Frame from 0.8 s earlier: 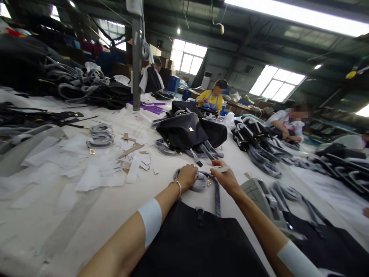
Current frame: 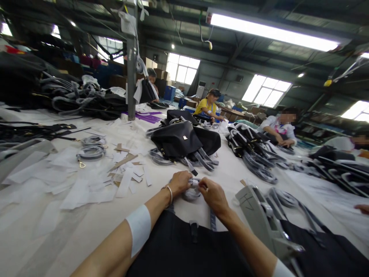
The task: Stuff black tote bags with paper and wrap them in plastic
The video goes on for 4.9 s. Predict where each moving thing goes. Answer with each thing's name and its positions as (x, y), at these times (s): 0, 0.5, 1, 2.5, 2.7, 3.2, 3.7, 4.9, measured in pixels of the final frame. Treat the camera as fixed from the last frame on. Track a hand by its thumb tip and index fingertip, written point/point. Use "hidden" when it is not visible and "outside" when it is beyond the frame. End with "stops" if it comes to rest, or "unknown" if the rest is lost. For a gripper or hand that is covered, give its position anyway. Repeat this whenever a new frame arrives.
coiled gray wrapped strap: (192, 190) (193, 188) (193, 189) (195, 196) (196, 195) (197, 196) (197, 196) (201, 192)
small brown and white cardboard strip: (195, 182) (194, 196) (195, 184) hidden hidden hidden (198, 189) (207, 188)
left hand: (190, 184)/(191, 181) (187, 182)/(190, 180) (190, 184)/(192, 181) (195, 191)/(197, 184) (196, 191)/(198, 184) (197, 189)/(197, 190) (195, 185)/(196, 186) (207, 178)/(204, 184)
right hand: (202, 187)/(200, 187) (198, 195)/(192, 197) (198, 192)/(196, 194) (196, 179)/(202, 184) (195, 182)/(199, 184) (198, 180)/(198, 180) (200, 192)/(196, 188) (211, 187)/(204, 183)

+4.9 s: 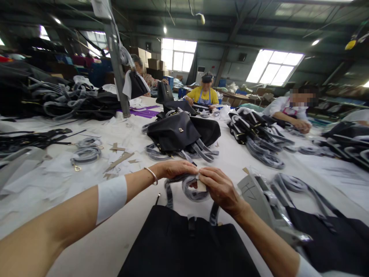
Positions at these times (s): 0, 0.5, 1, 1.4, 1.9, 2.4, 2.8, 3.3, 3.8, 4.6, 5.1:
black tote bag: (189, 250) outside outside outside outside outside outside outside outside outside outside
coiled gray wrapped strap: (195, 188) (200, 201) (204, 221) (207, 233) (216, 238) (219, 236) (219, 237) (217, 233) (217, 235) (208, 234) (209, 232)
small brown and white cardboard strip: (201, 183) (203, 193) (209, 214) (210, 235) (208, 248) (209, 245) (208, 245) (207, 241) (210, 243) (207, 241) (204, 238)
left hand: (201, 173)/(199, 179) (207, 197)/(204, 195) (210, 216)/(207, 217) (216, 246)/(206, 236) (207, 251)/(203, 234) (209, 248)/(203, 233) (210, 248)/(202, 231) (208, 244)/(201, 227) (206, 246)/(202, 229) stops
right hand: (206, 182)/(197, 179) (208, 195)/(207, 196) (212, 217)/(211, 209) (211, 240)/(208, 227) (250, 228)/(244, 219) (293, 225)/(298, 230) (307, 229)/(306, 229) (310, 243)/(315, 246) (321, 246)/(338, 258) (213, 245)/(212, 243) (207, 237)/(206, 236)

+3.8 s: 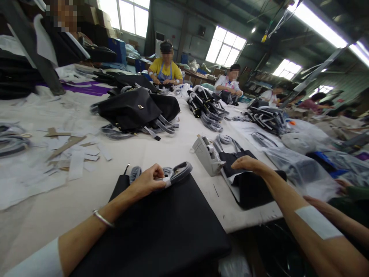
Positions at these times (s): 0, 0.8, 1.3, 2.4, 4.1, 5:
black tote bag: (164, 227) (160, 235) (158, 239) (158, 223) (160, 192) (158, 201)
coiled gray wrapped strap: (171, 175) (173, 173) (173, 172) (159, 154) (154, 138) (154, 138)
left hand: (165, 183)/(162, 176) (164, 184)/(161, 174) (165, 184)/(162, 175) (152, 143)/(147, 135) (82, 203)/(104, 185) (127, 217)/(125, 203)
right hand: (225, 163)/(231, 166) (168, 179)/(168, 179) (165, 178)/(165, 179) (164, 153)/(164, 137) unknown

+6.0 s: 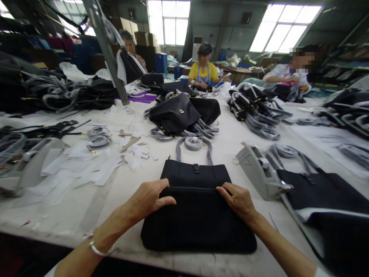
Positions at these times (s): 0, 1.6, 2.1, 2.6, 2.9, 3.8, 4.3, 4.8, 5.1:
white paper roll in clear plastic: hidden outside outside outside (314, 220) (195, 177) (198, 175) stops
right hand: (218, 188)/(224, 196) outside unknown

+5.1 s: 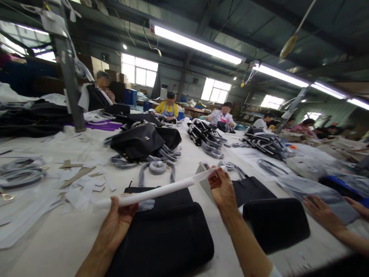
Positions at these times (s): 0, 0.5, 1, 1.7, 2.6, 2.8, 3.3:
white paper roll in clear plastic: (159, 192) (162, 189) (170, 189) (181, 185) (188, 187) (177, 189) (172, 186)
left hand: (119, 199)/(124, 195) (116, 196)/(120, 196) (121, 195)/(124, 198) (102, 199)/(112, 189) (129, 204)/(137, 197) (129, 202)/(128, 205) (134, 199)/(134, 202)
right hand: (218, 168)/(219, 169) (257, 156)/(263, 159) (191, 193)/(187, 188) (210, 173)/(210, 174) (214, 173)/(213, 173) (202, 173)/(201, 175) (191, 178)/(193, 178)

